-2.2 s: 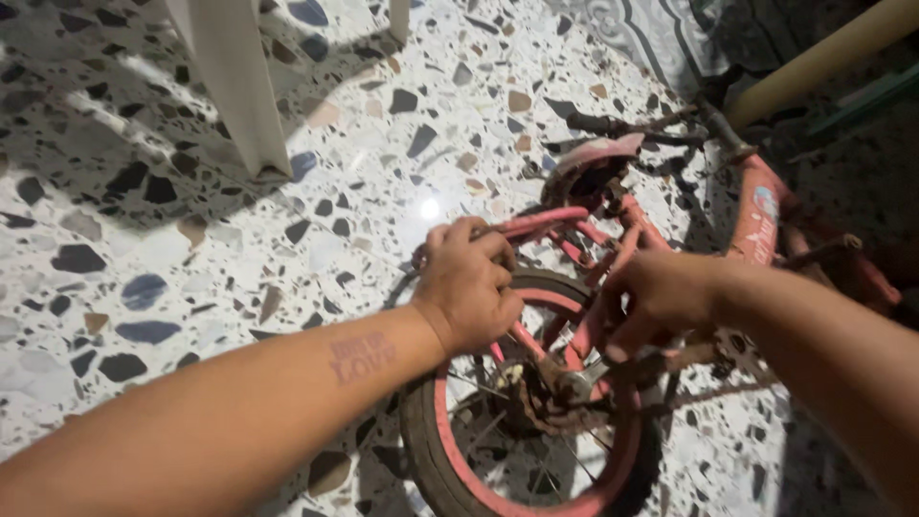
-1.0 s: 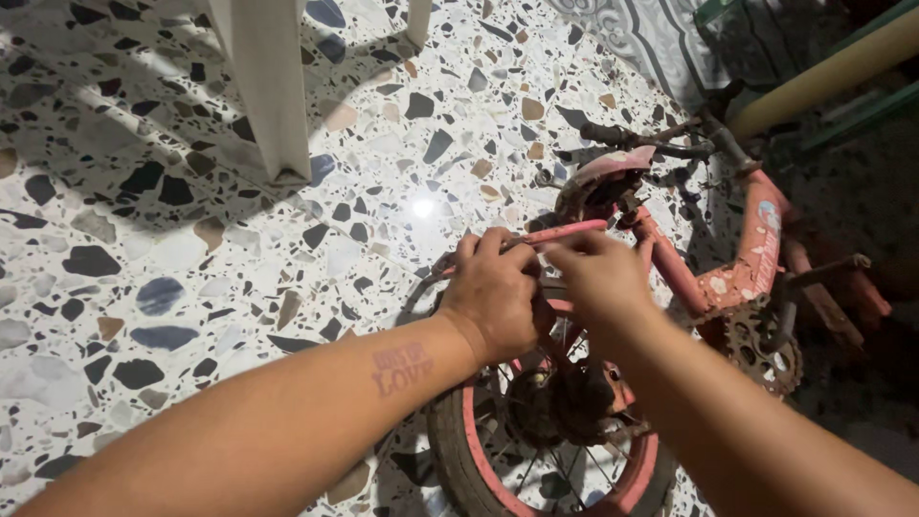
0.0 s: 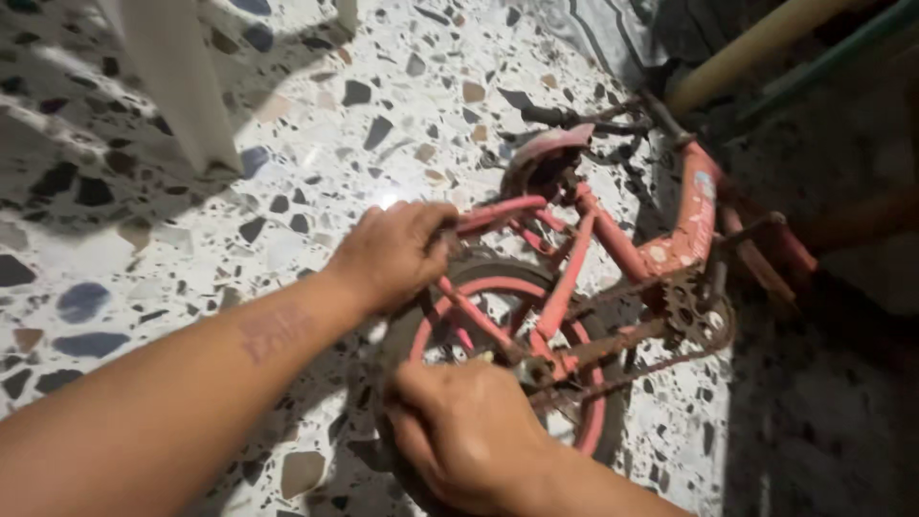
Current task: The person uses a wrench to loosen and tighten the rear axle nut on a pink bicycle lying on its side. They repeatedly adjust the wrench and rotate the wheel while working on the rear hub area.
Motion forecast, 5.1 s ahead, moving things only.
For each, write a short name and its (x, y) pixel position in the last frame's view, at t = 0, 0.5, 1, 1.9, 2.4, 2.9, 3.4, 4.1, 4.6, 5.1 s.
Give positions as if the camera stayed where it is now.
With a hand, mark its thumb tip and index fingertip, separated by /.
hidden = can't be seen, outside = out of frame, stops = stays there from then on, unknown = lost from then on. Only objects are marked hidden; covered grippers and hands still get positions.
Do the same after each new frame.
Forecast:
silver wrench: (505, 362) (519, 378) (559, 416) (590, 396) (596, 363) (571, 335) (579, 340) (586, 427) (561, 423) (558, 410)
left hand: (451, 247)/(455, 215) (472, 292)/(466, 283) (471, 281)/(451, 283) (477, 282)/(455, 286) (518, 316)/(475, 339) (514, 312)/(470, 348) (520, 311)/(485, 328) (513, 311)/(485, 329) (515, 312)/(481, 327) (517, 311)/(477, 333)
right hand: (403, 420)/(416, 413) (403, 440)/(412, 428) (571, 506)/(570, 492) (610, 426)/(609, 395) (616, 314)/(621, 302) (570, 267)/(562, 245) (574, 296)/(597, 284) (608, 456)/(604, 463) (577, 463)/(568, 459) (563, 436)/(548, 441)

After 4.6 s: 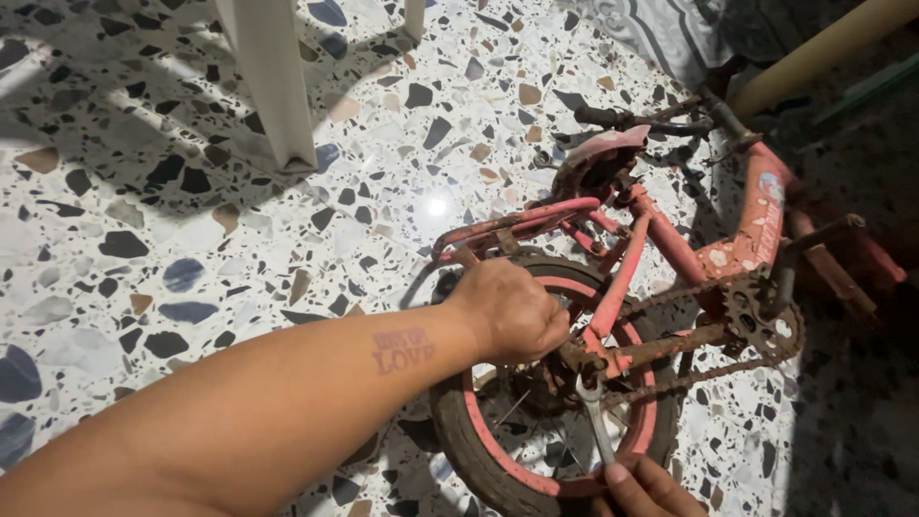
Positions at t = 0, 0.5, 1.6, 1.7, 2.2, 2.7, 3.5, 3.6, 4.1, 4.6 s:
silver wrench: (600, 434) (598, 419) (650, 412) (639, 436) (599, 432) (598, 431) (591, 426) (591, 427) (569, 408) (592, 415)
right hand: (615, 474)/(605, 470) (602, 445)/(586, 449) (685, 423)/(675, 426) (667, 452)/(651, 451) (614, 461)/(594, 466) (609, 468)/(592, 465) (590, 457)/(575, 454) (591, 453)/(574, 451) (560, 421)/(542, 417) (593, 435)/(571, 425)

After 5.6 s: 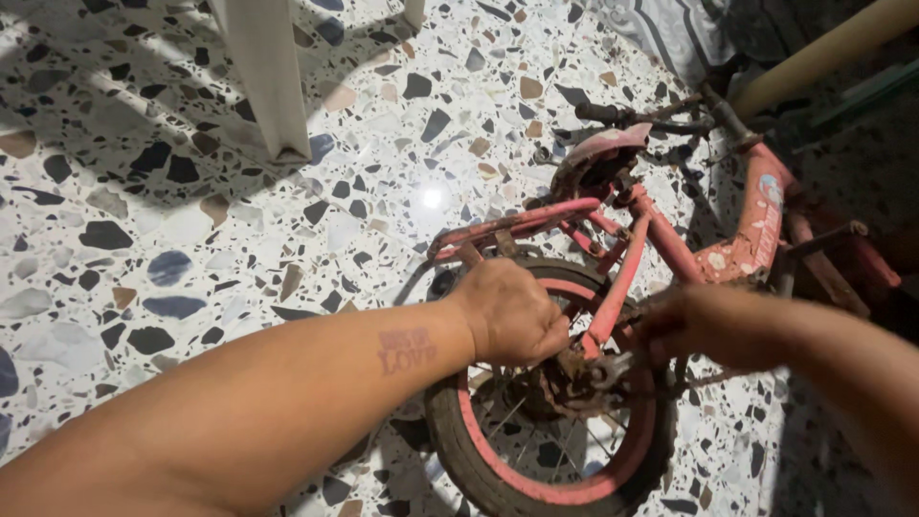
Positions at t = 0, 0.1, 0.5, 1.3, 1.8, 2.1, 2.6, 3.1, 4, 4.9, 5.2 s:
silver wrench: (620, 365) (620, 362) (644, 430) (566, 431) (560, 424) (553, 416) (552, 422) (537, 413) (607, 360) (603, 429) (589, 430)
left hand: (566, 320)/(525, 337) (562, 322)/(523, 339) (558, 321)/(528, 330) (545, 306)/(540, 299) (462, 208)/(453, 208) (472, 277)/(493, 250) (505, 288)/(506, 268) (490, 297)/(507, 282) (486, 294)/(499, 279) (499, 328)/(521, 300) (511, 357)/(526, 334)
right hand: (640, 357)/(622, 342) (649, 348)/(636, 333) (668, 455)/(651, 451) (566, 468)/(551, 457) (555, 456)/(542, 448) (550, 439)/(534, 436) (541, 441)/(534, 433) (522, 425)/(516, 412) (634, 366)/(621, 358) (604, 449)/(584, 451) (592, 456)/(577, 457)

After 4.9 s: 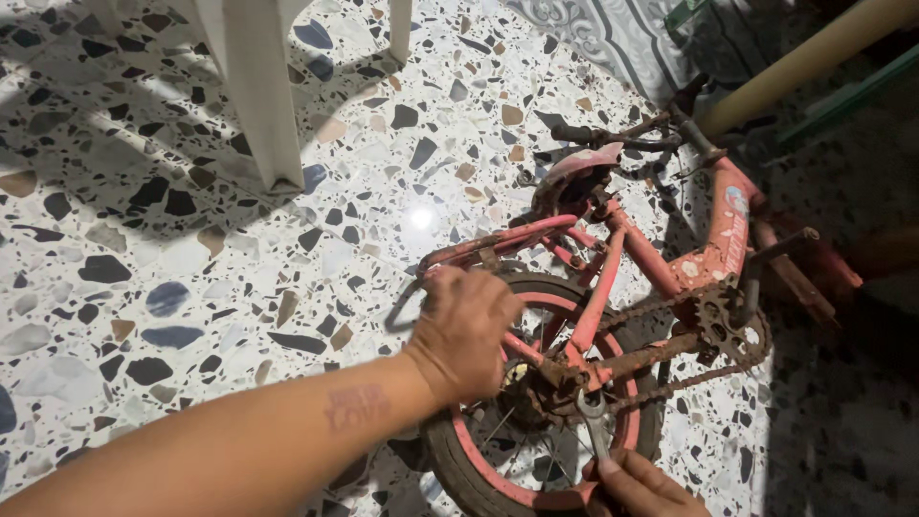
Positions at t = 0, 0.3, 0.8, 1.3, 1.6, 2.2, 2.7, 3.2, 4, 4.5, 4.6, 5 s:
silver wrench: (599, 439) (586, 443) (552, 431) (583, 432) (605, 400) (607, 386) (636, 413) (587, 427) (603, 425) (601, 370) (632, 385) (635, 445)
left hand: (493, 341)/(513, 313) (506, 369)/(519, 346) (507, 361)/(516, 344) (508, 366)/(524, 346) (495, 367)/(513, 346) (499, 360)/(522, 340) (503, 355)/(522, 341) (506, 355)/(522, 344) (508, 358)/(526, 343) stops
right hand: (601, 459)/(582, 463) (590, 469)/(576, 471) (543, 443)/(529, 443) (587, 452)/(569, 450) (613, 405)/(606, 403) (637, 393)/(627, 376) (658, 430)/(651, 418) (591, 460)/(575, 461) (614, 452)/(608, 435) (632, 363)/(621, 356) (666, 376)/(660, 371) (654, 468)/(637, 463)

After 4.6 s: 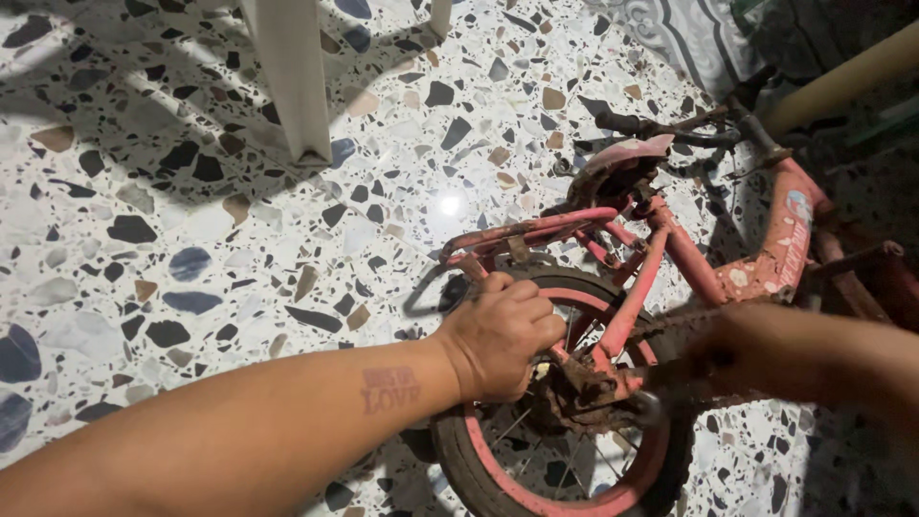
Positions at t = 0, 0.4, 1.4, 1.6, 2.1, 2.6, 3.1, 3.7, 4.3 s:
silver wrench: (653, 398) (647, 458) (636, 424) (630, 426) (623, 421) (611, 387) (650, 357) outside outside
small pink bicycle: (638, 293) (636, 296) (643, 295) (636, 297) (630, 305) (627, 276) (663, 259) outside outside
left hand: (527, 352)/(546, 340) (526, 354)/(550, 340) (552, 430)/(559, 381) (580, 436)/(577, 389) (548, 358)/(548, 362) (477, 291)/(426, 255) (474, 285)/(445, 296) outside outside
right hand: (692, 394)/(685, 387) (665, 484)/(646, 477) (643, 450)/(613, 445) (649, 451)/(620, 449) (636, 438)/(626, 430) (624, 399)/(611, 390) (686, 377)/(657, 361) outside outside

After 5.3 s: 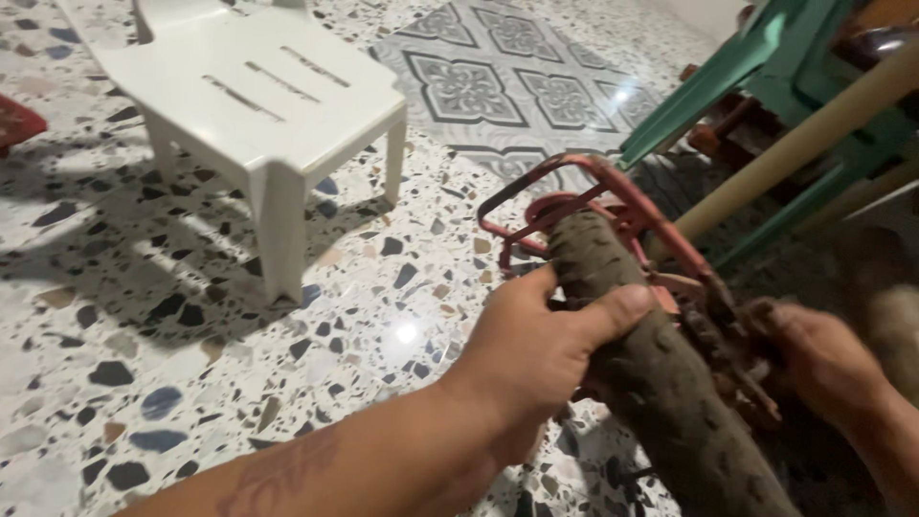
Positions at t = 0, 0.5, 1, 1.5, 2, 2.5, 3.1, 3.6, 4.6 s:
silver wrench: (761, 316) (754, 331) (770, 401) (775, 367) (796, 360) (812, 353) (809, 322) (778, 309) (703, 329)
small pink bicycle: (661, 302) (666, 311) (673, 306) (666, 295) (653, 285) (637, 258) (637, 247) (619, 247) (590, 306)
left hand: (636, 291)/(639, 298) (617, 292)/(621, 297) (614, 291)/(613, 293) (636, 298)/(634, 299) (648, 300)/(634, 296) (674, 293)/(631, 304) (675, 282)/(641, 297) (659, 283)/(639, 292) (534, 305)/(531, 308)
right hand: (777, 305)/(744, 323) (765, 335)/(752, 329) (805, 423)/(780, 403) (796, 407)/(791, 375) (809, 400)/(799, 367) (787, 372)/(776, 353) (776, 341)/(760, 335) (763, 309)/(743, 311) (698, 293)/(698, 315)

